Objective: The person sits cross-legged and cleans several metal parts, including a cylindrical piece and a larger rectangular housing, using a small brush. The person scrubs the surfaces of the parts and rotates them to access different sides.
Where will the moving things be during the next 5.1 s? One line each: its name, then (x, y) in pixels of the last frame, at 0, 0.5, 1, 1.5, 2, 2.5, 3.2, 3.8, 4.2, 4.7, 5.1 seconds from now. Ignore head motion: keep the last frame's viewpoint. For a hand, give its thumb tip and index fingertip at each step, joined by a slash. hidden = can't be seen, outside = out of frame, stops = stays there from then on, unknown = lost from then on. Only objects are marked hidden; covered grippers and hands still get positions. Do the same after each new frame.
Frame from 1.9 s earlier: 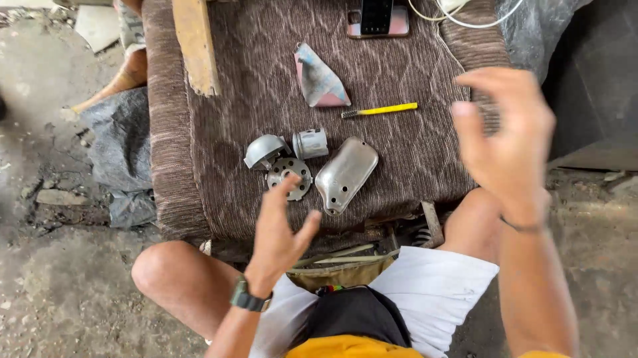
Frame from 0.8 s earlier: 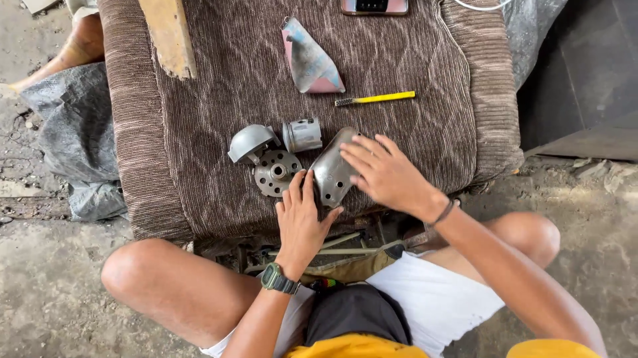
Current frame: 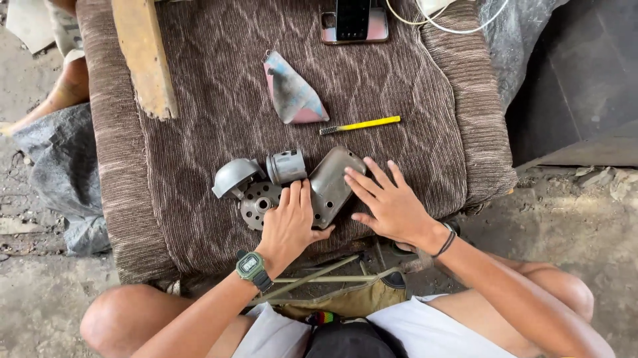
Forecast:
right hand: (349, 224)/(341, 184) (348, 224)/(342, 186) (345, 230)/(339, 193) (345, 223)/(342, 186) (343, 222)/(339, 184) (345, 200)/(345, 164) (335, 202)/(332, 166) (336, 192)/(334, 155) (344, 204)/(340, 169) (340, 206)/(337, 169) (337, 214)/(334, 177)

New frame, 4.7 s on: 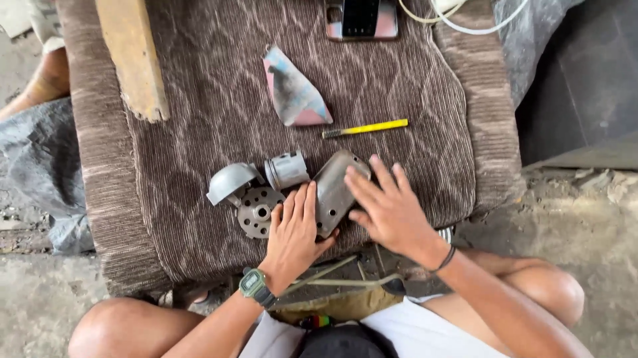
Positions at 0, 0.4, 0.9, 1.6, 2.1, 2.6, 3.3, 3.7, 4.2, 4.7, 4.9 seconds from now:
rectangular metal housing with holes: (338, 191) (336, 192) (335, 193) (333, 192) (335, 193) (333, 192) (330, 196) (334, 202) (330, 174) (310, 162) (323, 156)
cylindrical metal piston: (286, 170) (286, 170) (286, 170) (286, 170) (286, 170) (286, 170) (289, 169) (321, 183) (312, 181) (337, 212) (340, 212)
left hand: (338, 236)/(312, 185) (336, 238)/(312, 187) (335, 239)/(312, 187) (335, 236)/(311, 186) (332, 241)/(312, 186) (337, 242)/(312, 189) (289, 193)/(270, 159) (325, 202)/(299, 175) (314, 201)/(296, 178) (341, 233)/(317, 207) (347, 234)/(321, 209)
right hand: (346, 223)/(343, 182) (342, 231)/(339, 190) (340, 229)/(337, 187) (334, 225)/(331, 187) (329, 228)/(326, 189) (333, 228)/(329, 188) (351, 203)/(346, 175) (361, 201)/(351, 186) (335, 196)/(333, 171) (337, 173)/(332, 166) (351, 170)/(349, 166)

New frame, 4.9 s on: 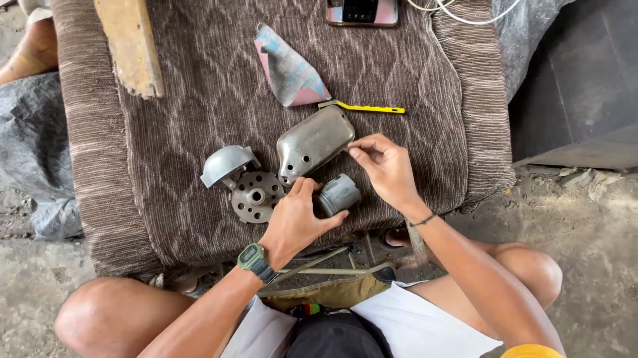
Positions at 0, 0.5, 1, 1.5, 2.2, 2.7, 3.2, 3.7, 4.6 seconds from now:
cylindrical metal piston: (337, 195) (345, 210) (340, 189) (349, 173) (343, 180) (347, 179) (343, 181) stops
left hand: (344, 215)/(318, 191) (355, 234)/(330, 204) (353, 206)/(331, 192) (359, 194)/(334, 175) (353, 201)/(329, 174) (348, 200)/(330, 167) (348, 201)/(329, 165) stops
right hand: (350, 151)/(348, 147) (370, 175)/(364, 168) (390, 174)/(386, 168) (368, 174)/(363, 167) (358, 197)/(346, 174) (361, 204)/(344, 187) (355, 209)/(343, 186) (361, 206)/(344, 185) (350, 182)/(350, 163)

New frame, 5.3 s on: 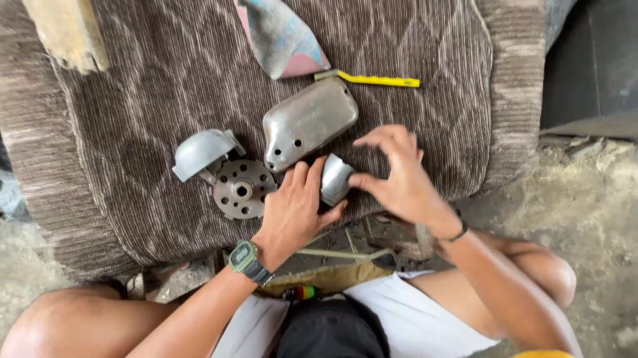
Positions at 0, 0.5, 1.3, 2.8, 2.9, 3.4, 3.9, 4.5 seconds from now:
right hand: (340, 183)/(349, 153) (345, 180)/(350, 156) (346, 184)/(351, 145) (340, 196)/(346, 138) (344, 190)/(349, 132) (344, 187)/(342, 176) (342, 197)/(336, 192) (342, 193)/(335, 186)

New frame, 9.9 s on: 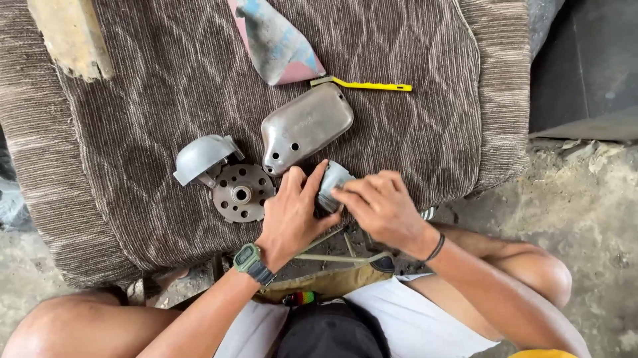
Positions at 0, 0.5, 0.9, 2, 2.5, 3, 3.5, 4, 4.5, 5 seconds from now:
right hand: (344, 188)/(336, 186) (343, 189)/(338, 190) (337, 197)/(335, 196) (343, 193)/(338, 191) (348, 180)/(341, 177) (350, 185)/(343, 180) (340, 200)/(340, 194) (344, 203)/(339, 193) (343, 199)/(339, 193) (353, 186)/(351, 180)

